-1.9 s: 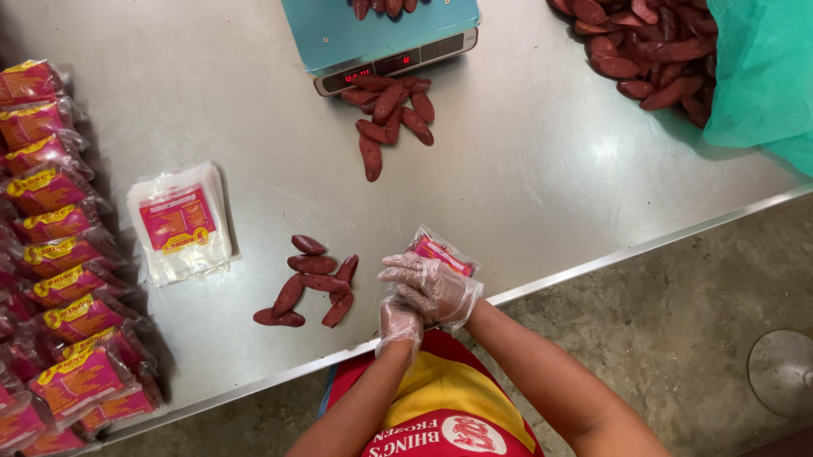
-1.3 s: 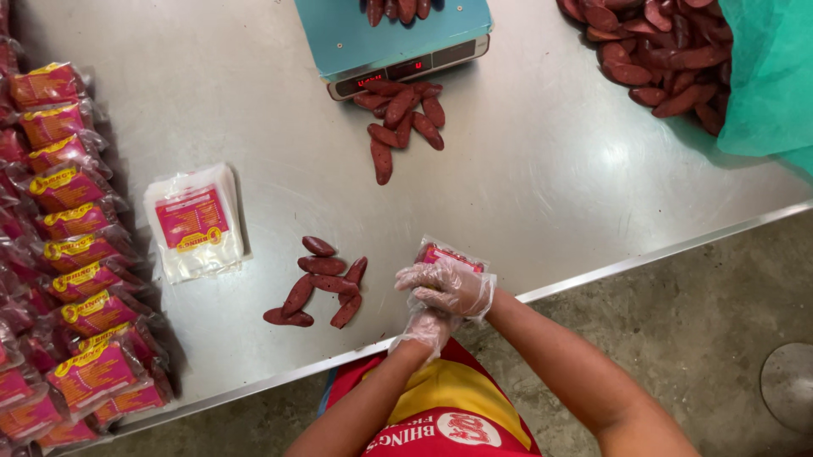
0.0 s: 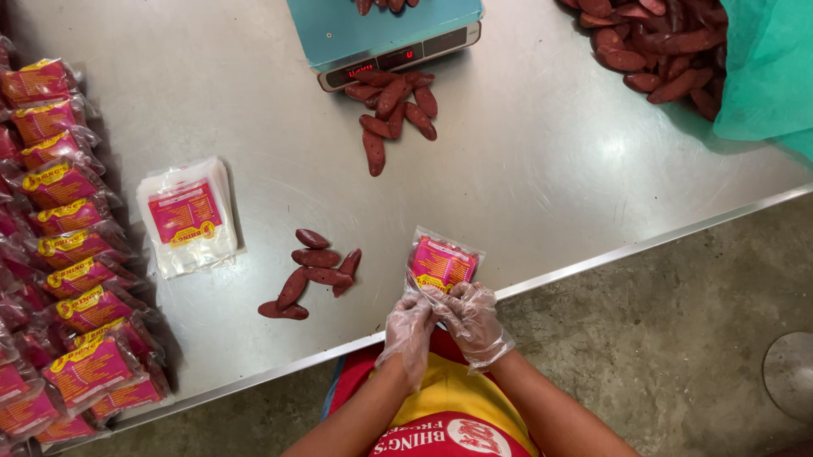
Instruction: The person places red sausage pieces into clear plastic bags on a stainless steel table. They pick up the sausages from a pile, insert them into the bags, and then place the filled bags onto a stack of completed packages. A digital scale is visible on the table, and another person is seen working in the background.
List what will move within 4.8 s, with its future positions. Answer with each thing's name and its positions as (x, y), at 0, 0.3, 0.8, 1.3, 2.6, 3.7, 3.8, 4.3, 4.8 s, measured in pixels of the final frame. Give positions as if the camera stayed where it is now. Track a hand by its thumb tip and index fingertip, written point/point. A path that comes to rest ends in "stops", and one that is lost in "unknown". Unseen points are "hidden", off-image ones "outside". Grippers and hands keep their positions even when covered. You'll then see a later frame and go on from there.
red sausage slice: (313, 239) (313, 239) (300, 235) (412, 325) hidden hidden hidden hidden hidden
red sausage slice: (292, 288) (292, 288) (292, 288) (292, 288) (348, 320) hidden hidden hidden hidden
red sausage slice: (316, 258) (316, 258) (316, 258) (316, 258) (316, 258) (316, 258) (316, 258) (316, 275) (420, 326)
left hand: (426, 299)/(426, 298) (427, 302)/(430, 290) (323, 243)/(316, 233) (406, 334)/(402, 325) (360, 329)/(354, 310) (401, 340)/(431, 312) (370, 304)/(392, 294) (309, 284)/(305, 274) (411, 336)/(417, 315)
right hand: (437, 308)/(429, 289) (436, 310)/(427, 289) (429, 297)/(422, 279) (427, 309)/(418, 287) (444, 309)/(441, 281) (444, 311)/(436, 297) (443, 309)/(438, 298) (445, 312)/(444, 277) (442, 313)/(437, 291)

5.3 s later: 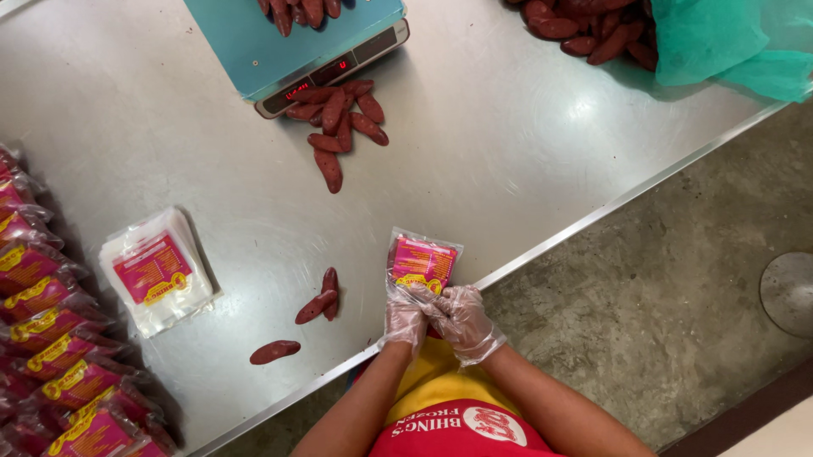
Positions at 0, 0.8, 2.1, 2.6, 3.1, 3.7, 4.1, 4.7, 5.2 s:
red sausage slice: (330, 291) (330, 291) (349, 269) hidden hidden hidden hidden hidden hidden
red sausage slice: (274, 352) (274, 352) (274, 352) (274, 352) (274, 352) (274, 352) (272, 350) (381, 324) hidden
left hand: (425, 287)/(418, 273) (318, 315)/(320, 300) (347, 287)/(347, 261) (407, 302)/(404, 282) (392, 275)/(383, 261) (390, 300)/(397, 265) (284, 346)/(279, 324) (377, 339)/(374, 322) (403, 283)/(414, 280)
right hand: (425, 308)/(412, 289) (420, 302)/(414, 285) (412, 281)/(406, 260) (401, 295)/(394, 275) (406, 294)/(396, 276) (407, 292)/(401, 275) (411, 293)/(405, 274) (408, 294)/(401, 277) (404, 301)/(396, 283)

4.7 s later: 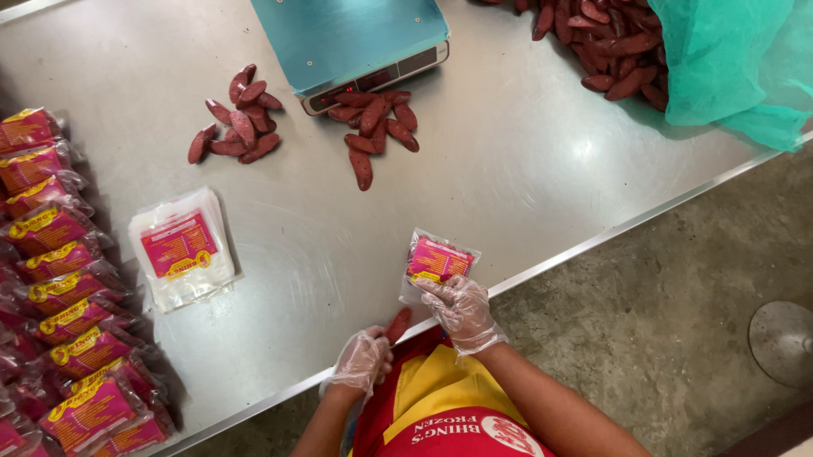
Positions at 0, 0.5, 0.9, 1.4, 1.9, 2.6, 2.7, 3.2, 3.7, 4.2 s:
clear plastic bag with pink label, filled with sausages: (438, 265) (437, 265) (435, 266) (423, 275) (423, 279) (425, 287) (424, 289) (426, 293) (426, 324) (441, 342)
left hand: (385, 346)/(382, 329) (417, 290)/(427, 288) (401, 281)/(397, 278) (415, 308)/(417, 268) (406, 314)/(396, 278) (400, 296)/(403, 277) (394, 296)/(397, 280) (426, 277)/(423, 284) (377, 338)/(357, 295) (401, 303)/(427, 307)
right hand: (426, 298)/(420, 281) (423, 303)/(415, 286) (423, 301)/(413, 283) (448, 303)/(437, 290) (455, 305)/(447, 296) (448, 276)/(436, 270) (453, 275)/(436, 271) (465, 263)/(472, 243) (434, 288)/(402, 304) (452, 312)/(419, 321)

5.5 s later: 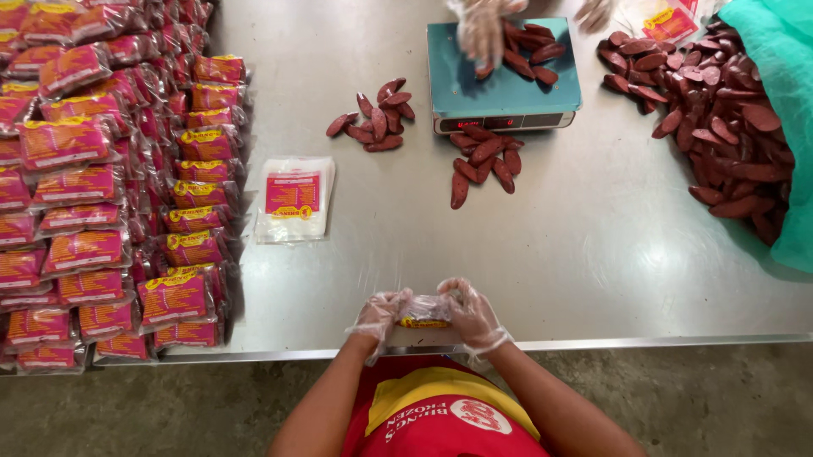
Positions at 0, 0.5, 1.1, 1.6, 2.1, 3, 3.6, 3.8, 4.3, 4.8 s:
clear plastic bag with pink label, filled with sausages: (424, 314) (444, 303) (370, 344) (199, 265) (209, 258) stops
bunch of red sausage slices: (376, 118) (376, 118) (376, 118) (376, 118) (376, 118) (407, 123) (392, 188) (398, 204) (371, 275) (375, 282)
left hand: (407, 292)/(404, 299) (432, 318)/(441, 282) (357, 345)/(362, 320) (95, 258)/(79, 249) (221, 203)/(221, 184) (418, 120)/(424, 116) (388, 178)/(383, 155) (394, 203)/(397, 190) (361, 268)/(375, 265) (332, 235)/(328, 224)
right hand: (448, 298)/(440, 293) (456, 279)/(458, 269) (377, 345)/(378, 320) (204, 267)/(220, 242) (229, 256)/(252, 232) (432, 189)/(434, 174) (403, 192)/(406, 177) (397, 208)/(400, 190) (382, 268)/(385, 261) (374, 246)/(376, 243)

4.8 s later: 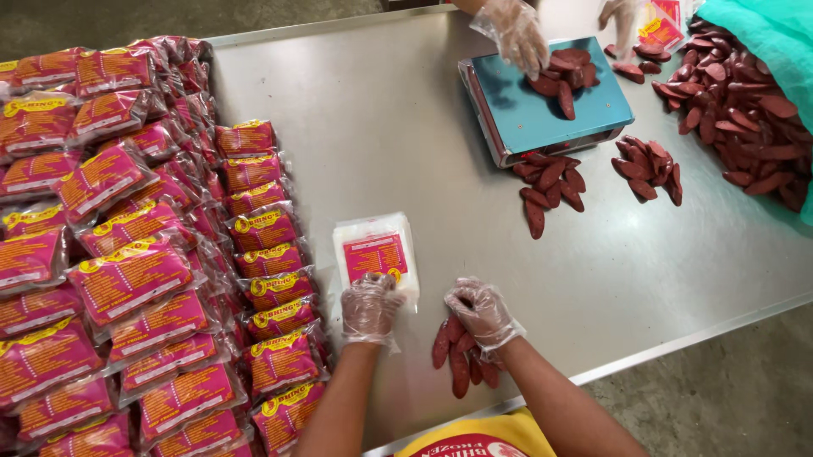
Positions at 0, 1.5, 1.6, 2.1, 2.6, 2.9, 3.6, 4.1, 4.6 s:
clear plastic bag with pink label: (376, 260) (285, 197) (303, 199) (363, 199) (385, 211) (372, 204) (336, 251) (404, 337) (480, 319)
left hand: (401, 298)/(391, 286) (342, 215)/(328, 202) (357, 214)/(329, 184) (366, 244)/(373, 228) (376, 249)/(377, 236) (361, 256)/(366, 235) (324, 263)/(312, 273) (380, 350)/(366, 341) (461, 313)/(459, 311)
right hand: (450, 300)/(449, 296) (388, 312)/(386, 277) (388, 315)/(388, 284) (385, 318)/(397, 288) (387, 310)/(394, 297) (386, 307)/(394, 290) (401, 312)/(405, 295) (429, 321)/(418, 323) (510, 326)/(501, 312)

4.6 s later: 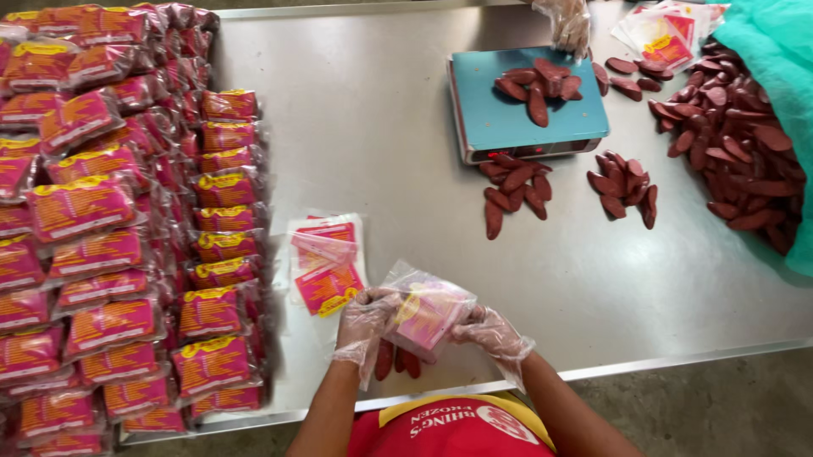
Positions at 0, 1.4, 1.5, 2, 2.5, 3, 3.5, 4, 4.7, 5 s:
clear plastic bag with pink label: (426, 311) (464, 299) (450, 296) (420, 280) (438, 284) (488, 318) (489, 319) (487, 322) (486, 318) (493, 318)
left hand: (399, 300)/(399, 298) (445, 306)/(443, 298) (429, 296)/(427, 293) (406, 288)/(403, 266) (420, 307)/(426, 285) (403, 308)/(415, 290) (403, 332)/(404, 310) (406, 314)/(406, 305) (445, 351)/(450, 355) (461, 338)/(465, 334)
right hand: (455, 324)/(453, 310) (474, 300)/(482, 303) (465, 300)/(473, 298) (417, 307)/(427, 280) (444, 295)/(436, 285) (479, 330)/(464, 322) (457, 325)/(473, 317) (463, 332)/(465, 324) (467, 346)/(460, 323) (468, 341)/(462, 324)

